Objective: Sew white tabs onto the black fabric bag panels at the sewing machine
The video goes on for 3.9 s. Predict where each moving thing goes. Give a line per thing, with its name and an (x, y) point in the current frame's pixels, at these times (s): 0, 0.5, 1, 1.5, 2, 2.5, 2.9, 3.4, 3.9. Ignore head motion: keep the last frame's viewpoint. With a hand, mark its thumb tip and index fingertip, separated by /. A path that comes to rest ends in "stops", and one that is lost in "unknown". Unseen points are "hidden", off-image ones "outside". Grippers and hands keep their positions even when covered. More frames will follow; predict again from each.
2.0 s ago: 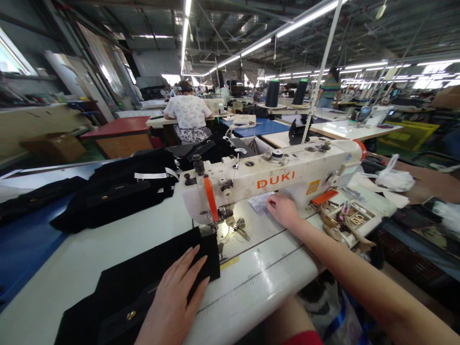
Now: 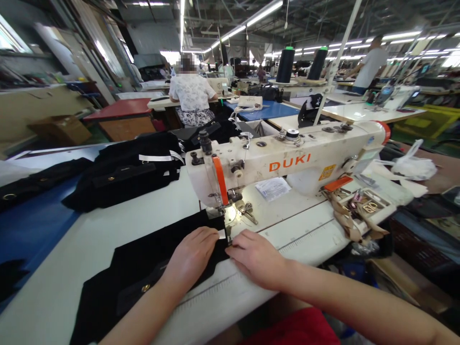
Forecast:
black fabric bag panel: (147, 278) (149, 275) (149, 274) (155, 271) (159, 259) (157, 262) (158, 259) (157, 259) (160, 253)
white fabric tab: (221, 234) (221, 233) (219, 233) (221, 230) (221, 219) (222, 221) (221, 218) (222, 218) (220, 213)
left hand: (216, 240)/(222, 240) (215, 239)/(223, 238) (213, 241)/(223, 238) (220, 250)/(225, 231) (222, 238)/(225, 222) (222, 241)/(225, 224) (222, 238)/(225, 222) (222, 238)/(225, 222) (221, 228)/(222, 215)
right hand: (232, 259)/(227, 256) (232, 258)/(226, 255) (230, 239)/(227, 237) (230, 233)/(231, 233) (230, 225)/(231, 226) (229, 226)/(230, 227) (230, 225)/(230, 226) (230, 226)/(229, 226) (230, 226)/(233, 228)

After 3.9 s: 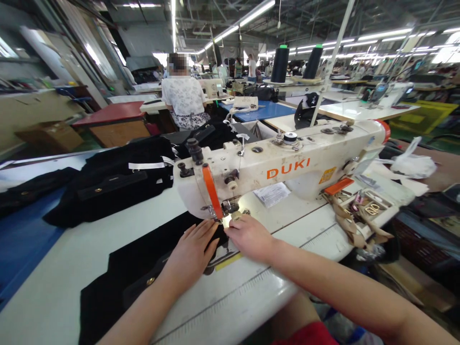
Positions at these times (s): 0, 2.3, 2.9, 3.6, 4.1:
black fabric bag panel: (152, 269) (108, 181) stops
black fabric bag panel: hidden outside (73, 326) (146, 277) (78, 253)
right hand: (228, 235)/(230, 237) (232, 255)/(227, 260) (230, 251)/(229, 259) (229, 257)/(222, 259) outside

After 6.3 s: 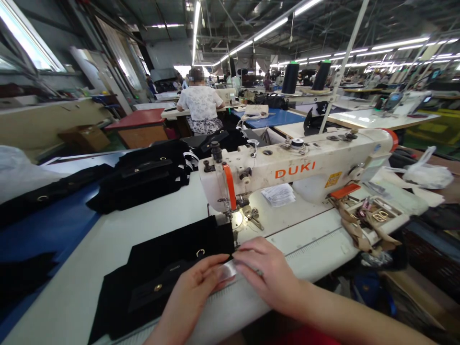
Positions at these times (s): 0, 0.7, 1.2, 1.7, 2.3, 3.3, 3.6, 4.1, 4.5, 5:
black fabric bag panel: (164, 274) (160, 277) (163, 273) (164, 271) (164, 270) (166, 273) (172, 261) (173, 258) (173, 257) (175, 251)
white fabric tab: (225, 272) (214, 247) (221, 238) (213, 234) (214, 236) (215, 237) (217, 229) (216, 228) (217, 228) (215, 221)
left hand: (229, 265)/(229, 257) (222, 261)/(231, 253) (216, 244)/(224, 242) (222, 239)/(228, 240) (222, 241)/(231, 239) (230, 256)/(231, 236) (232, 245)/(233, 228) (233, 242)/(232, 226) (233, 242)/(233, 226) (230, 233)/(229, 220)
right hand: (239, 263)/(231, 258) (219, 241)/(221, 245) (234, 265)/(229, 258) (234, 261)/(229, 257) (235, 261)/(228, 257) (234, 238)/(234, 238) (237, 230)/(237, 231) stops

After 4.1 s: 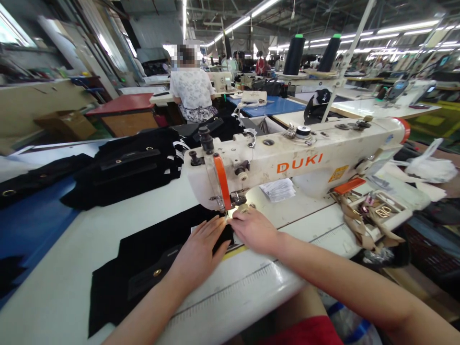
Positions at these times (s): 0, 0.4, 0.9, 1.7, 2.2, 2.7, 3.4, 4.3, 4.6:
black fabric bag panel: (160, 263) (160, 262) (162, 255) (71, 300) (112, 171) (117, 170) stops
white fabric tab: (210, 226) (210, 226) (209, 219) (168, 177) (142, 150) stops
black fabric bag panel: hidden hidden hidden hidden hidden outside (70, 323) (146, 285) (145, 287)
left hand: (228, 241)/(228, 224) (228, 241)/(229, 224) (225, 231)/(224, 216) (73, 307)/(95, 282) (147, 196)/(141, 183) outside (144, 292)/(153, 295) (205, 268)/(205, 240) (205, 269)/(205, 242)
right hand: (233, 227)/(232, 228) (234, 229)/(233, 228) (235, 227)/(234, 228) (235, 237)/(229, 240) (237, 235)/(230, 239) (236, 243)/(226, 247) (236, 241)/(230, 245) (234, 245)/(225, 245) (231, 259)/(225, 261)

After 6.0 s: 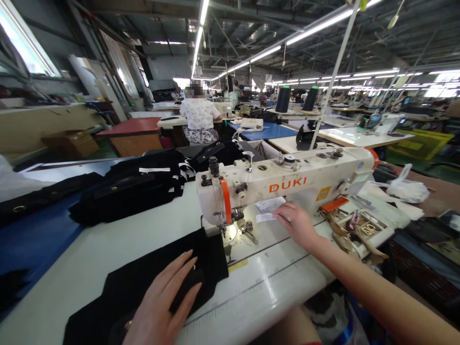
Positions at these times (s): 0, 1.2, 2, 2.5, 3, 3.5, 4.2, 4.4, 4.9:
black fabric bag panel: (147, 289) (146, 304) (148, 304) (147, 303) (147, 303) (149, 303) (161, 276) stops
white fabric tab: (267, 218) (218, 252) (206, 253) (206, 254) (209, 254) (206, 257) (208, 239) stops
left hand: (197, 288)/(197, 259) (211, 262)/(218, 257) (215, 255)/(221, 255) (214, 258)/(223, 257) (217, 259)/(223, 256) (219, 269)/(224, 254) (222, 254)/(228, 239) stops
right hand: (274, 216)/(273, 220) (225, 249)/(223, 249) (228, 287)/(221, 281) (228, 287)/(222, 281) (230, 273)/(224, 271) (229, 255)/(229, 256) (232, 243)/(231, 245) stops

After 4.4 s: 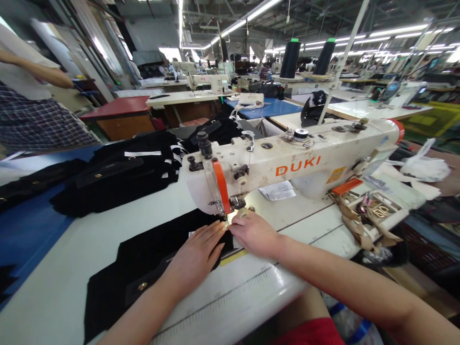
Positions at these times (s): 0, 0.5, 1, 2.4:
black fabric bag panel: (155, 271) (155, 270) (155, 265) (37, 150)
white fabric tab: (207, 230) (207, 228) (206, 224) (83, 117)
left hand: (222, 244)/(228, 228) (224, 243)/(228, 226) (222, 237)/(226, 223) (74, 160)/(61, 143)

